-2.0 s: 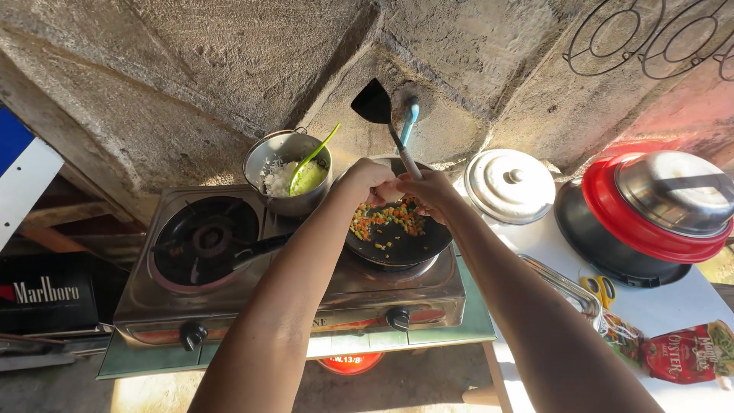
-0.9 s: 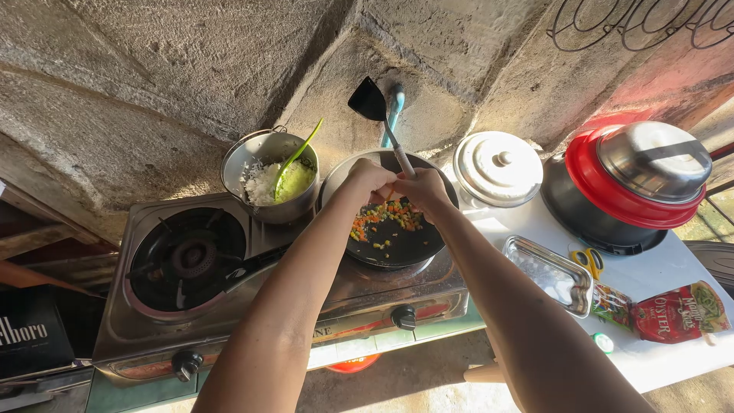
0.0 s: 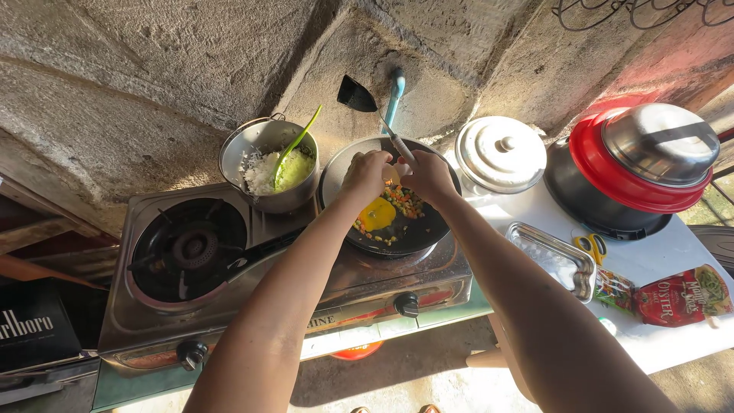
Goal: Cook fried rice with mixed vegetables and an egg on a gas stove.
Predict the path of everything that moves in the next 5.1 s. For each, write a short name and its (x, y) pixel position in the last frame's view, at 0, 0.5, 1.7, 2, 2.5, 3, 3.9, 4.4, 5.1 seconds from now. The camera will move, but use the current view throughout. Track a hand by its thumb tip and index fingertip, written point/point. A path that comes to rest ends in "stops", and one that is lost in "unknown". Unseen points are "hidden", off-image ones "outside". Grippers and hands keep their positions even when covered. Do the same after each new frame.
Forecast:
black spatula with grey handle: (383, 120) (423, 119) (572, 198) (564, 212) (574, 193) (512, 144) (400, 217) (393, 204) (369, 203)
white egg (shell): (396, 171) (408, 174) (557, 231) (527, 240) (541, 261) (541, 261) hidden hidden hidden
black frying pan with orange outside: (389, 200) (389, 200) (389, 200) (389, 200) (389, 200) (389, 200) (379, 198) (381, 201) (369, 202)
left hand: (376, 178)/(389, 157) (400, 170)/(402, 167) (533, 237)/(520, 232) (507, 252)/(498, 242) (507, 239)/(501, 234) (485, 190)/(468, 194) (302, 251)/(290, 237) (308, 246)/(287, 233) (303, 247)/(286, 241)
right hand: (402, 182)/(403, 163) (416, 163)/(419, 165) (575, 222)/(572, 236) (570, 235)/(569, 249) (582, 226)/(580, 238) (534, 177)/(534, 178) (403, 218)/(407, 210) (401, 205)/(402, 198) (379, 209)/(377, 199)

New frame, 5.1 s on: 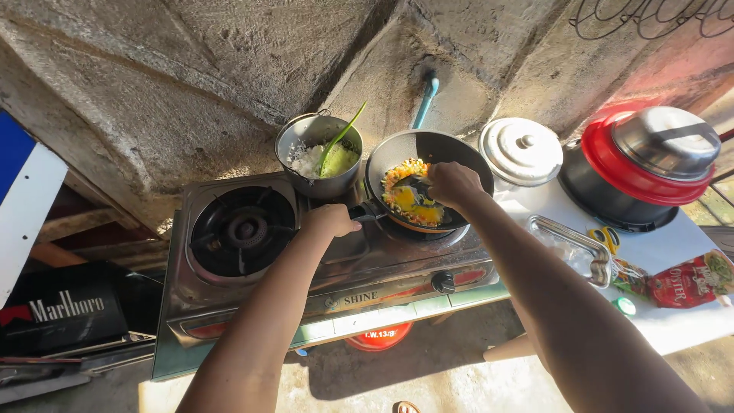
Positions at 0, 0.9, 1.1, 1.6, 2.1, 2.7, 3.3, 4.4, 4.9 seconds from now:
black spatula with grey handle: (424, 184) (447, 200) (441, 177) (448, 183) (441, 156) (442, 179) (430, 174) (429, 182) (440, 167)
right hand: (435, 188)/(431, 181) (452, 200)/(456, 194) (449, 185)/(447, 179) (456, 186)/(456, 181) (442, 164)/(447, 160) (446, 182)/(446, 172) (438, 181)/(437, 174) (432, 182)/(434, 176) (447, 176)/(448, 170)

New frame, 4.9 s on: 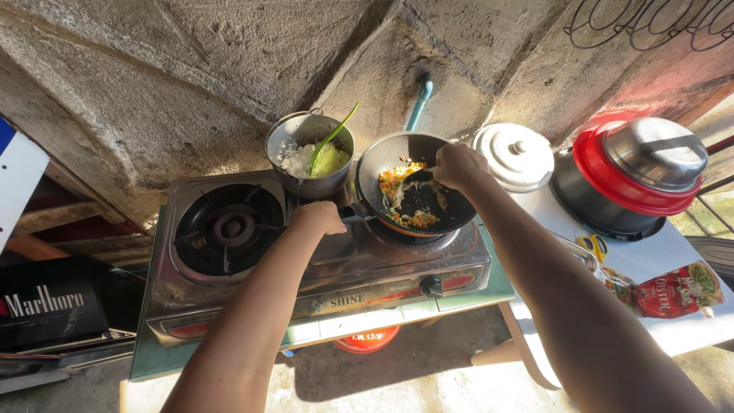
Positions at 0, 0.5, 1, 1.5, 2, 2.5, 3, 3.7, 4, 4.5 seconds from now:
black spatula with grey handle: (431, 171) (435, 175) (408, 170) (406, 167) (435, 175) (438, 163) (433, 182) (409, 172) (434, 174) (419, 179)
right hand: (438, 181)/(439, 175) (440, 180)/(442, 173) (418, 168)/(420, 168) (411, 166)/(413, 164) (439, 182)/(443, 175) (436, 174)/(441, 167) (439, 175)/(444, 167) (416, 169)/(422, 167) (439, 179)/(448, 181) (420, 182)/(431, 177)

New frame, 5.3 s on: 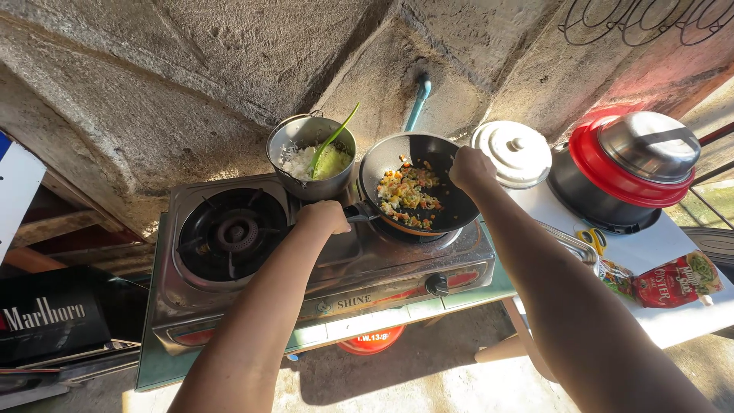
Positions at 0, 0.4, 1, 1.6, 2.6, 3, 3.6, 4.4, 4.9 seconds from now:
black spatula with grey handle: (448, 180) (427, 182) (425, 168) (442, 173) (575, 201) (610, 240) (577, 259) (583, 288) (583, 288)
left hand: (346, 229)/(332, 219) (344, 227)/(329, 215) (348, 225)/(331, 200) (357, 203)/(347, 194) (530, 209)/(528, 203) (589, 254)/(589, 245) (572, 266)/(559, 257) (572, 210)/(557, 206) (450, 167)/(445, 172)
right hand: (454, 169)/(459, 166) (432, 179)/(437, 172) (436, 170)/(435, 169) (456, 175)/(456, 170) (582, 212)/(579, 222) (602, 257)/(599, 259) (566, 272)/(571, 283) (571, 199)/(566, 192) (488, 163)/(478, 152)

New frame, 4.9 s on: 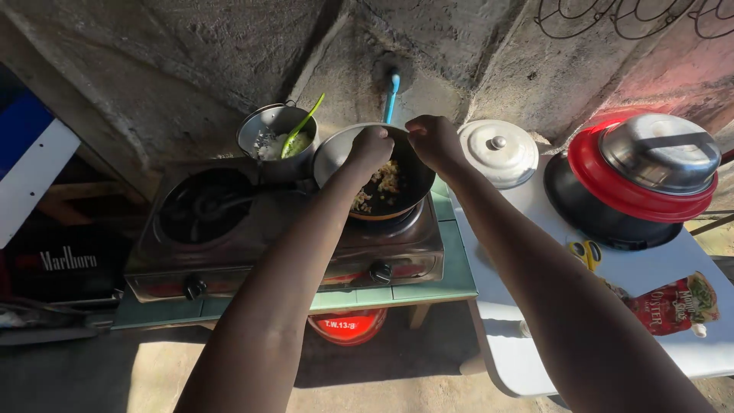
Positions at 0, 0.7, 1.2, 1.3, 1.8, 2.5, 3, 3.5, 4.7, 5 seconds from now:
metal rice pot with wire handle: (279, 139) (280, 143) (290, 145) (292, 147) (299, 152) (293, 149) (273, 123) (291, 94) (378, 95) (370, 98)
green rice paddle: (298, 130) (298, 138) (300, 146) (303, 147) (309, 150) (302, 126) (293, 104) (325, 104) (403, 146) (393, 152)
left hand: (389, 142)/(388, 147) (248, 149)/(250, 153) (255, 142)/(253, 145) (258, 144)/(254, 145) (259, 147)/(260, 145) (251, 140)/(260, 123) (231, 103)/(237, 83) (249, 54)/(261, 34) (354, 54)/(362, 35) (346, 60)/(362, 39)
right hand: (415, 136)/(410, 127) (300, 125)/(291, 122) (294, 125)/(292, 123) (297, 128)/(297, 127) (297, 131)/(302, 132) (293, 112)/(295, 114) (285, 108)/(288, 99) (310, 114)/(316, 115) (395, 152)/(401, 155) (385, 150)/(387, 161)

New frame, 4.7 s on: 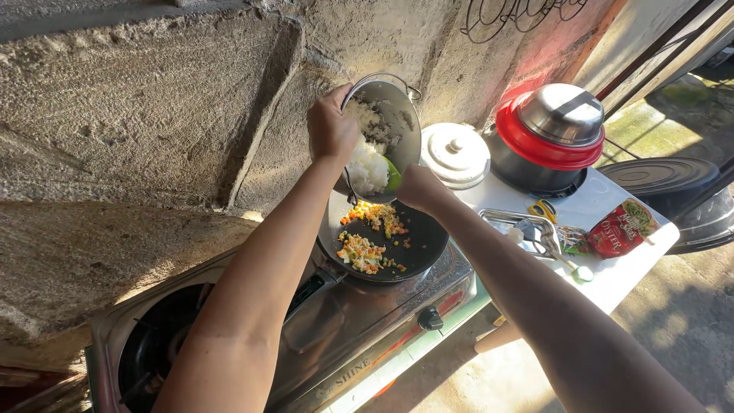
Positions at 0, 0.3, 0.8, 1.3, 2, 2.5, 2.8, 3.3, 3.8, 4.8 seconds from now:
metal rice pot with wire handle: (373, 139) (367, 145) (363, 147) (371, 154) (368, 156) (371, 173) (368, 170) (361, 165) (369, 166) (367, 159)
green rice paddle: (393, 178) (390, 188) (420, 179) (409, 158) (383, 149) (359, 155) (361, 172) (391, 159) (385, 180) (401, 170)
left hand: (348, 106)/(350, 83) (342, 116)/(354, 88) (335, 119)/(350, 92) (342, 125)/(353, 101) (326, 140)/(339, 105) (336, 142)/(354, 116) (346, 137)/(361, 114) (350, 132)/(366, 117) (345, 133)/(364, 114) (347, 128)/(362, 108)
right hand: (406, 189)/(409, 189) (397, 191)/(408, 202) (439, 190)/(430, 187) (429, 174)/(423, 168) (400, 172)/(398, 172) (389, 160)/(365, 150) (397, 176)/(366, 170) (423, 172)/(402, 165) (408, 195)/(406, 195) (428, 182)/(412, 176)

